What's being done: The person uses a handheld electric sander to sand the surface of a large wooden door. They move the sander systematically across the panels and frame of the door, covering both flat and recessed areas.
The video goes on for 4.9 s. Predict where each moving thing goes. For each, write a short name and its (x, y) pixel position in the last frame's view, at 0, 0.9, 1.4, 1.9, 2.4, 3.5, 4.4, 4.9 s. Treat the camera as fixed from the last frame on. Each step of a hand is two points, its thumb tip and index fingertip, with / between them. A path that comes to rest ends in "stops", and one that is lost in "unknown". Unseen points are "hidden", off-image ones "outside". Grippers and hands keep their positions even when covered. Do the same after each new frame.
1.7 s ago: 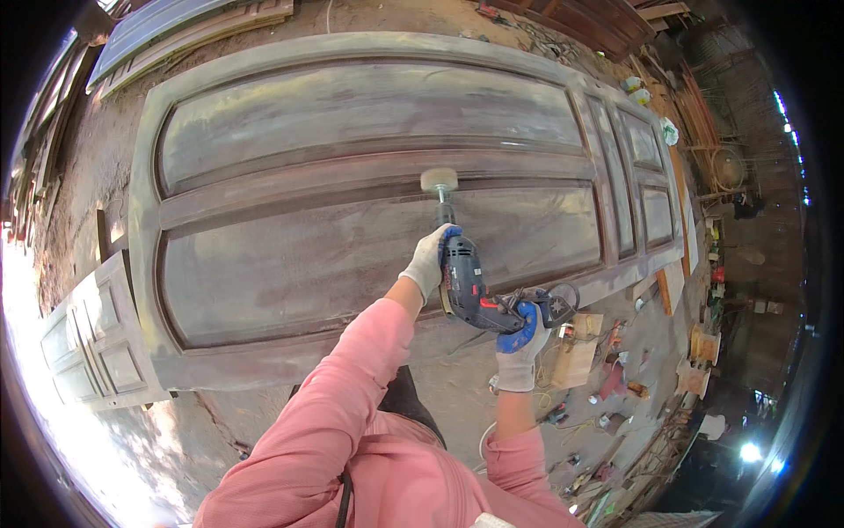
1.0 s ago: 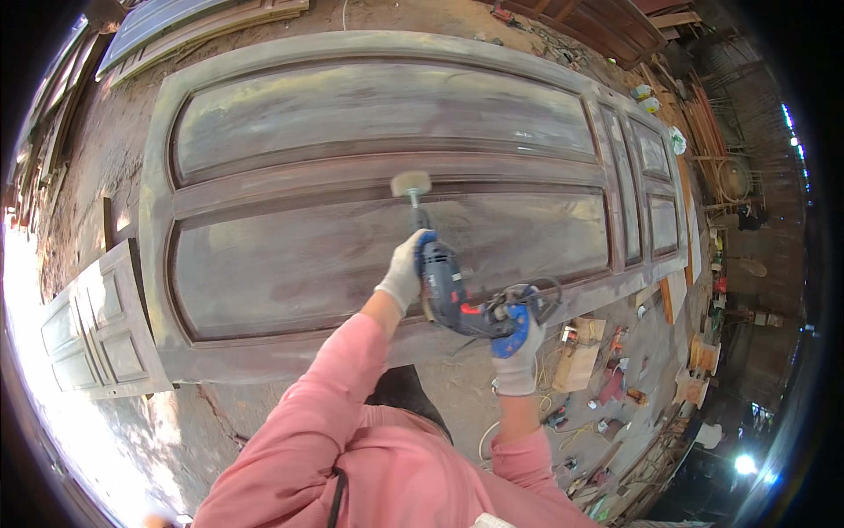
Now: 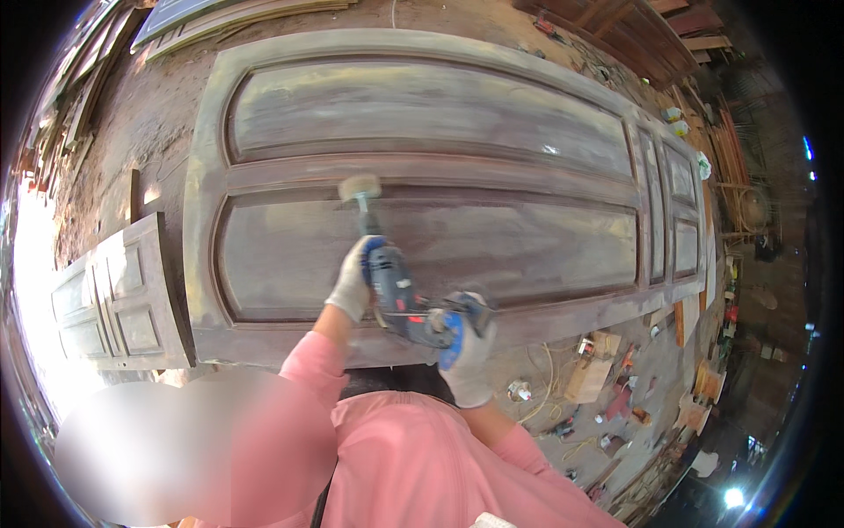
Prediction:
dark blue electric drill with sanding wheel: (390, 281) (286, 281) (275, 280) (310, 278) (402, 280) (547, 279) (596, 276) (611, 269)
left hand: (378, 237)/(389, 244) (275, 237)/(285, 243) (267, 236)/(278, 242) (301, 232)/(313, 239) (383, 233)/(393, 242) (524, 237)/(531, 246) (574, 238)/(580, 250) (591, 234)/(596, 242)
right hand: (452, 312)/(458, 297) (334, 296)/(336, 290) (317, 296)/(318, 292) (361, 298)/(362, 293) (466, 302)/(466, 295) (592, 298)/(594, 293) (632, 288)/(631, 286) (650, 279)/(649, 276)

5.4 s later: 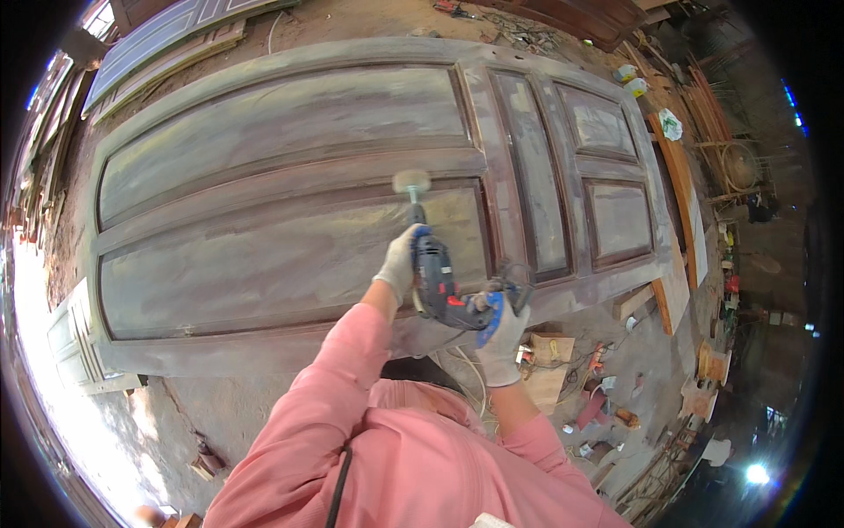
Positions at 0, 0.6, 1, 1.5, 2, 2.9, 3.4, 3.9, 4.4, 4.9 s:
dark blue electric drill with sanding wheel: (434, 271) (427, 272) (493, 263) (483, 258) (479, 269) (464, 217) (360, 221) (370, 221) (377, 223) (366, 227)
left hand: (420, 225)/(428, 236) (414, 228)/(422, 236) (483, 220)/(488, 227) (469, 216)/(478, 227) (472, 225)/(481, 240) (447, 179)/(456, 186) (345, 187)/(357, 195) (358, 182)/(371, 192) (371, 185)/(381, 194) (362, 187)/(374, 196)
right hand: (491, 290)/(490, 288) (486, 291)/(486, 283) (549, 285)/(550, 283) (538, 286)/(539, 283) (517, 294)/(520, 286) (519, 224)/(518, 219) (402, 225)/(400, 216) (424, 228)/(426, 217) (412, 237)/(416, 227) (409, 237)/(410, 228)

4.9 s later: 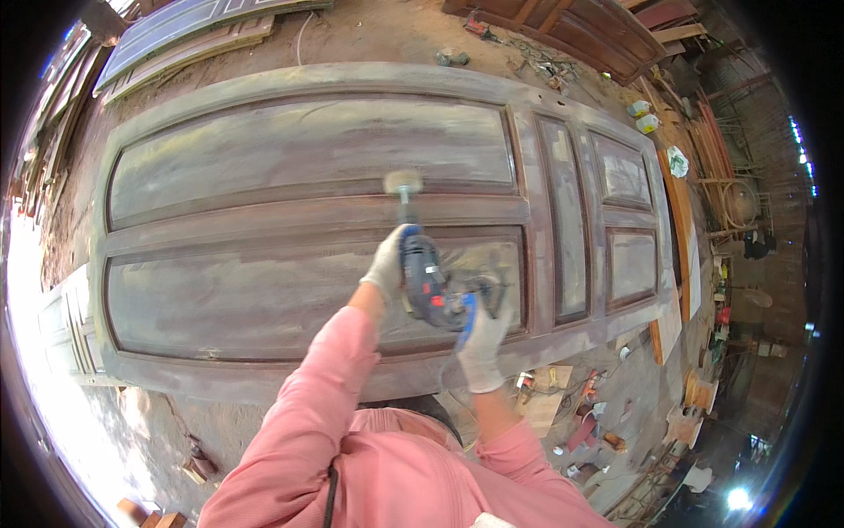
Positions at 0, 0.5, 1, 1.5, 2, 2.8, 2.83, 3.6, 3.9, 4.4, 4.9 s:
dark blue electric drill with sanding wheel: (422, 271) (380, 265) (274, 262) (316, 271) (307, 284) (404, 288) (414, 288) (534, 273) (537, 274) (550, 280) (554, 233)
left hand: (413, 226)/(424, 237) (364, 221)/(376, 228) (260, 226)/(274, 233) (303, 229)/(316, 237) (298, 239)/(311, 247) (394, 242)/(402, 251) (405, 242)/(413, 251) (523, 230)/(527, 240) (517, 232)/(523, 241) (534, 242)/(537, 250) (535, 196)/(540, 202)
right hand: (473, 290)/(474, 282) (429, 265)/(426, 263) (300, 252)/(296, 250) (356, 277)/(356, 270) (346, 307)/(346, 294) (454, 317)/(457, 308) (466, 317)/(468, 309) (585, 293)/(585, 289) (589, 291)/(588, 289) (598, 302)/(597, 298) (605, 249)/(604, 245)

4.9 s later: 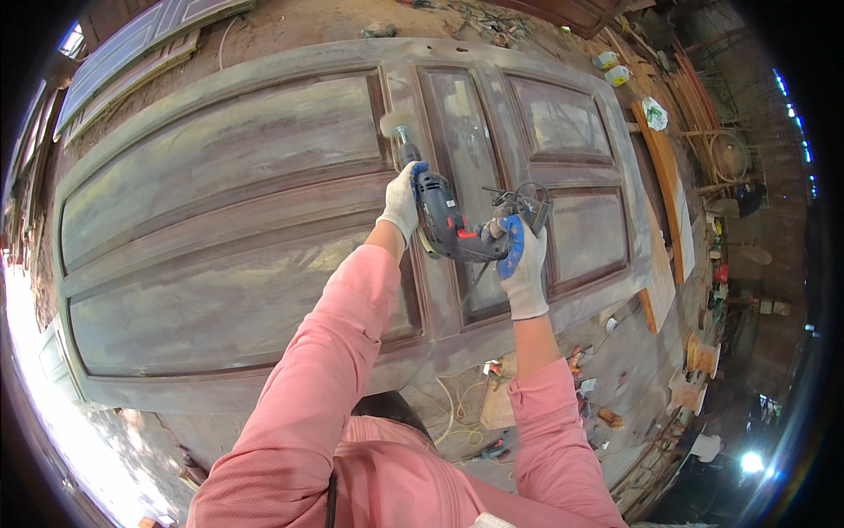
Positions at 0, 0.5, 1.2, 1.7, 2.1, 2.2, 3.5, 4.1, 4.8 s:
dark blue electric drill with sanding wheel: (437, 210) (412, 209) (355, 219) (335, 133) (331, 116) (330, 116) (335, 208) (342, 251) (344, 293)
left hand: (417, 166)/(428, 172) (395, 164)/(405, 174) (376, 171)/(379, 183) (360, 100)/(363, 108) (358, 87)/(360, 95) (358, 88)/(360, 97) (373, 170)/(372, 183) (379, 207)/(378, 220) (381, 253)/(380, 264)
right hand: (505, 222)/(503, 217) (478, 224)/(476, 220) (389, 266)/(391, 269) (371, 167)/(372, 167) (359, 147)/(359, 147) (359, 148)/(358, 149) (359, 259)/(364, 256) (360, 307)/(364, 305) (362, 359)/(368, 358)

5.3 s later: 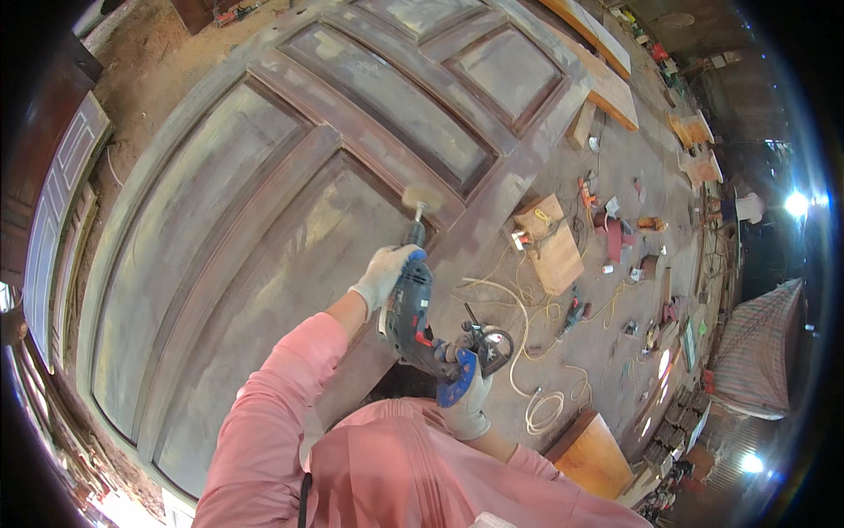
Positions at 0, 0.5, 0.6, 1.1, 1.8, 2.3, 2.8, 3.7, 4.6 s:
dark blue electric drill with sanding wheel: (410, 301) (428, 319) (443, 321) (484, 315) (475, 320) (458, 343) (411, 392) (428, 386) (503, 300)
left hand: (415, 247)/(418, 258) (428, 264)/(429, 274) (442, 269)/(443, 278) (459, 273)/(462, 276) (437, 285)/(443, 285) (418, 309)/(430, 310) (369, 366)/(384, 360) (392, 353)/(407, 353) (465, 258)/(476, 261)
right hand: (459, 350)/(460, 344) (483, 360)/(485, 353) (501, 361)/(503, 354) (549, 327)/(548, 318) (535, 324)/(534, 308) (519, 343)/(517, 328) (466, 390)/(455, 375) (493, 388)/(493, 370) (563, 309)/(563, 296)

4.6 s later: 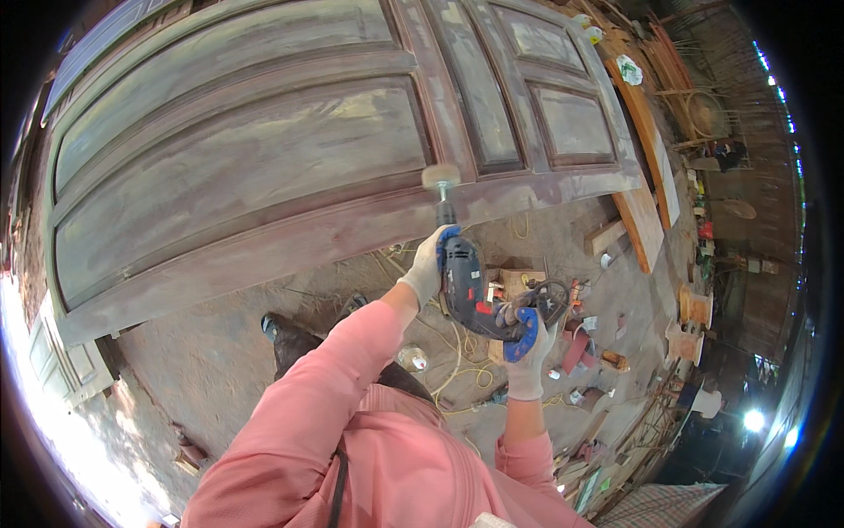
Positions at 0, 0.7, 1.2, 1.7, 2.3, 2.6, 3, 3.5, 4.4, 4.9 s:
dark blue electric drill with sanding wheel: (463, 277) (360, 302) (207, 336) (219, 335) (191, 344) (136, 356) (157, 351) (157, 353) (124, 355) (136, 359)
left hand: (449, 226)/(457, 236) (346, 250)/(360, 259) (200, 288)/(210, 296) (217, 282)/(229, 292) (185, 294)/(197, 302) (132, 313)/(141, 321) (158, 304)/(169, 310) (160, 304)/(169, 312) (125, 318)/(132, 324) (134, 315)/(141, 324)
right hand: (521, 311)/(527, 297) (421, 339)/(430, 315) (236, 374)/(236, 356) (238, 381)/(240, 362) (206, 387)/(208, 365) (153, 383)/(152, 366) (161, 394)/(160, 376) (158, 396)/(157, 377) (132, 382)/(132, 364) (150, 400)/(151, 387)

